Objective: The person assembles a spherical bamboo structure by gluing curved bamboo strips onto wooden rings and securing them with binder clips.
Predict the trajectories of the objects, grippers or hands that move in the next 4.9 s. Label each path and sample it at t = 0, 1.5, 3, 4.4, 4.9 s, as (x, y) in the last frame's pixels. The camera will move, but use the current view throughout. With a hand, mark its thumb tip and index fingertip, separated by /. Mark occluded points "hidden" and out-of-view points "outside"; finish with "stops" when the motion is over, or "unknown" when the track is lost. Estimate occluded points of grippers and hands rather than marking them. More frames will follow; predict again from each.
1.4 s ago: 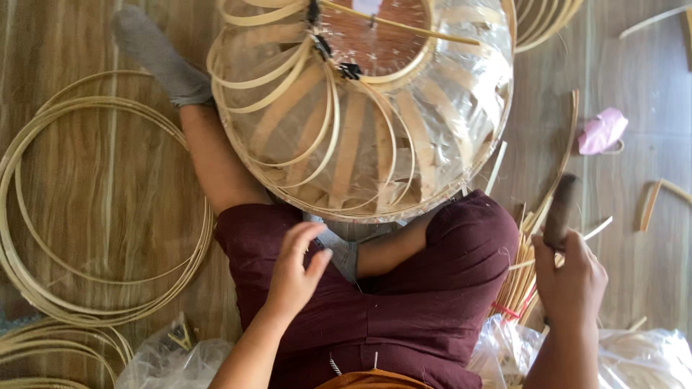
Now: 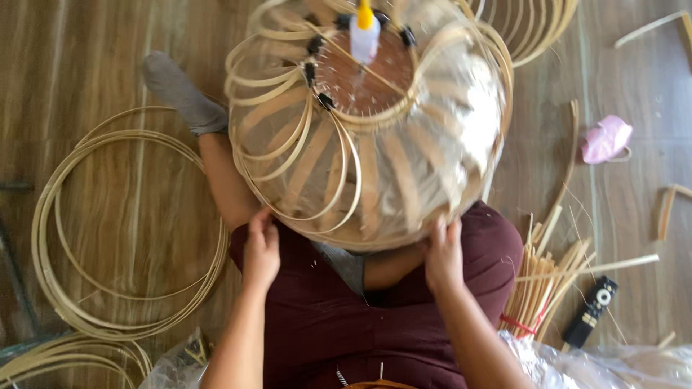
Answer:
round bamboo frame on plastic-covered mold: (368, 113) (350, 129) (372, 129) stops
split two-ended bamboo strip: hidden (588, 253) (576, 236) (389, 272) (406, 294)
flat bamboo strip: hidden (567, 269) (583, 236) (394, 270) (387, 249)
left hand: (273, 224)/(267, 206) (299, 253)/(307, 240) (251, 250)/(249, 237) (378, 261)/(377, 238) (362, 230)/(362, 211)
right hand: (421, 237)/(429, 211) (578, 260)/(578, 260) (574, 255)/(578, 256) (400, 282)/(396, 283) (399, 263)/(391, 260)

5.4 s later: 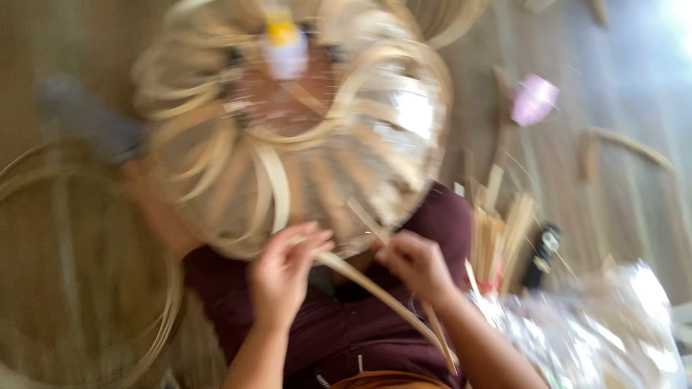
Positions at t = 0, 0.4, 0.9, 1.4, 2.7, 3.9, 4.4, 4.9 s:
split two-ended bamboo strip: (376, 292) (406, 301) (320, 277) (360, 278) (403, 250) (393, 211) (391, 208) (385, 220)
flat bamboo strip: (409, 270) (473, 277) (458, 261) hidden hidden hidden hidden hidden
left hand: (316, 243)/(314, 228) (336, 263)/(337, 252) (313, 270)/(315, 260) (340, 261)/(348, 246) (349, 218)/(342, 179) (356, 225)/(357, 188) (358, 225)/(356, 189) (363, 226)/(353, 188)
right hand: (383, 250)/(382, 245) (479, 232)/(480, 233) (473, 211)/(473, 212) (448, 213)/(441, 203) (376, 219)/(373, 196) (432, 215)/(430, 200) (426, 209)/(419, 193) (388, 190)/(380, 178)

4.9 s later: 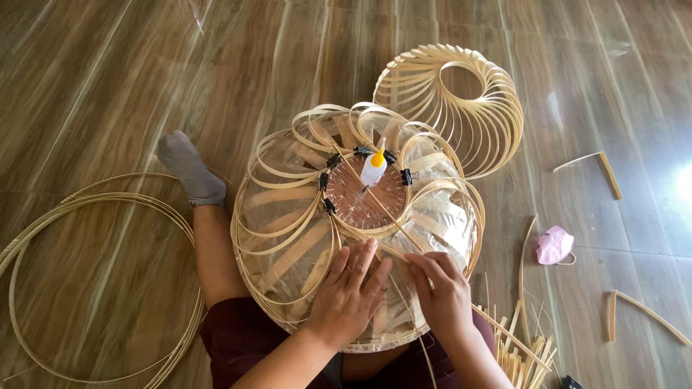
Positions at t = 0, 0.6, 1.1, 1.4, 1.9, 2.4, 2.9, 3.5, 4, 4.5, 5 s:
split two-ended bamboo strip: (409, 292) (401, 290) (400, 293) (401, 293) (404, 293) (403, 298) (401, 296) (471, 303) (472, 302) stops
right hand: (415, 266)/(411, 254) (416, 270)/(402, 253) (420, 268)/(405, 252) (419, 266)/(403, 250) (423, 257)/(419, 245) (374, 200)/(405, 157) (362, 189)/(389, 157) (368, 186)/(389, 168) (368, 184)/(391, 166) (369, 183)/(389, 165) (370, 180)/(394, 169)

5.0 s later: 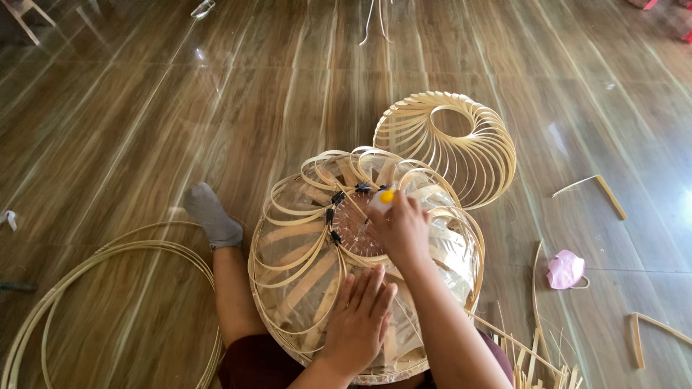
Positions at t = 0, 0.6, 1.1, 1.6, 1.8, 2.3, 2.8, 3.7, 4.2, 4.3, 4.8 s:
glue bottle with yellow cap: (382, 201) (414, 271) (388, 267) (386, 267) (398, 272) (397, 272) (388, 209) (336, 197) stops
split two-ended bamboo strip: (481, 321) (416, 326) (416, 323) (417, 324) (415, 325) (414, 324) (410, 318) (416, 319) (421, 327) (419, 333) (459, 298)
left hand: (389, 312)/(389, 281) (391, 307)/(390, 279) (391, 310)/(389, 280) (391, 309)/(387, 279) (389, 307)/(386, 275) (388, 306)/(385, 276) (386, 305)/(386, 274) (386, 304)/(389, 273) (386, 299)/(390, 268) (383, 299)/(384, 268) (376, 291)/(374, 264)
right hand: (369, 210)/(390, 198) (406, 283)/(421, 257) (380, 277)/(392, 253) (378, 276)/(393, 255) (389, 277)/(405, 256) (389, 277)/(405, 260) (381, 230)/(395, 204) (429, 204)/(439, 188) (423, 206)/(432, 195) (430, 208)/(440, 199) (366, 246)/(373, 220)

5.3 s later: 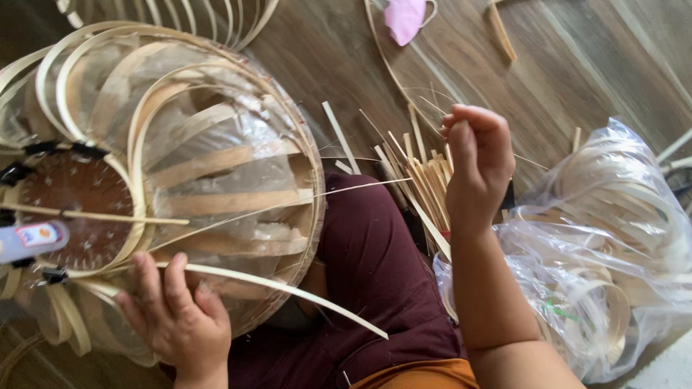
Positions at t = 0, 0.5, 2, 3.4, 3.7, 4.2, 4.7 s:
split two-ended bamboo strip: (265, 281) (260, 289) (248, 302) (240, 290) (255, 259) (249, 257) (303, 224)
left hand: (200, 283)/(178, 257) (189, 292)/(167, 262) (223, 299)/(186, 273) (228, 288)/(186, 263) (188, 289)/(156, 270) (157, 286)/(132, 286) (103, 387)/(87, 378)
right hand: (451, 133)/(448, 126) (337, 175)/(333, 190) (114, 286)/(89, 275) (250, 283)/(220, 262) (325, 266)/(313, 245) (306, 260)/(292, 246) (368, 262)/(352, 227)

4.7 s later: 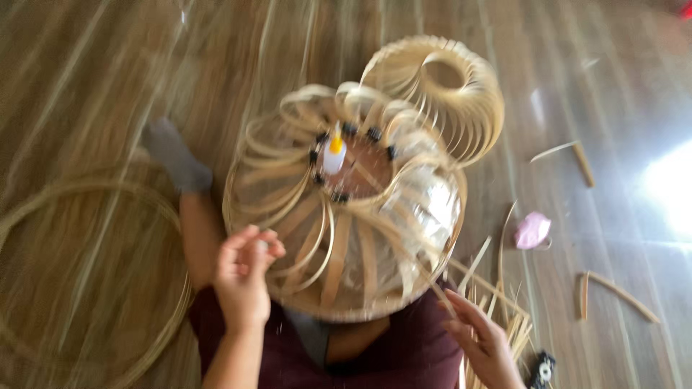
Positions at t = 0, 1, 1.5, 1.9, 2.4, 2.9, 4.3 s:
split two-ended bamboo strip: (422, 265) (359, 256) (358, 227) (382, 303) (373, 295) (372, 291) (364, 227)
black binder clip: (341, 197) (341, 197) (341, 197) (341, 197) (337, 188) (334, 187) (333, 179)
left hand: (261, 241)/(255, 228) (256, 282)/(242, 266) (362, 279)/(368, 264) (368, 260)/(377, 243) (370, 256)/(369, 243) (371, 253)/(374, 237) (242, 292)/(238, 282)
right hand: (451, 324)/(452, 294) (292, 381)/(297, 373) outside/(307, 383) (338, 200)/(337, 179) (323, 191)/(329, 185) (320, 191)/(325, 183) (301, 304)/(281, 288)

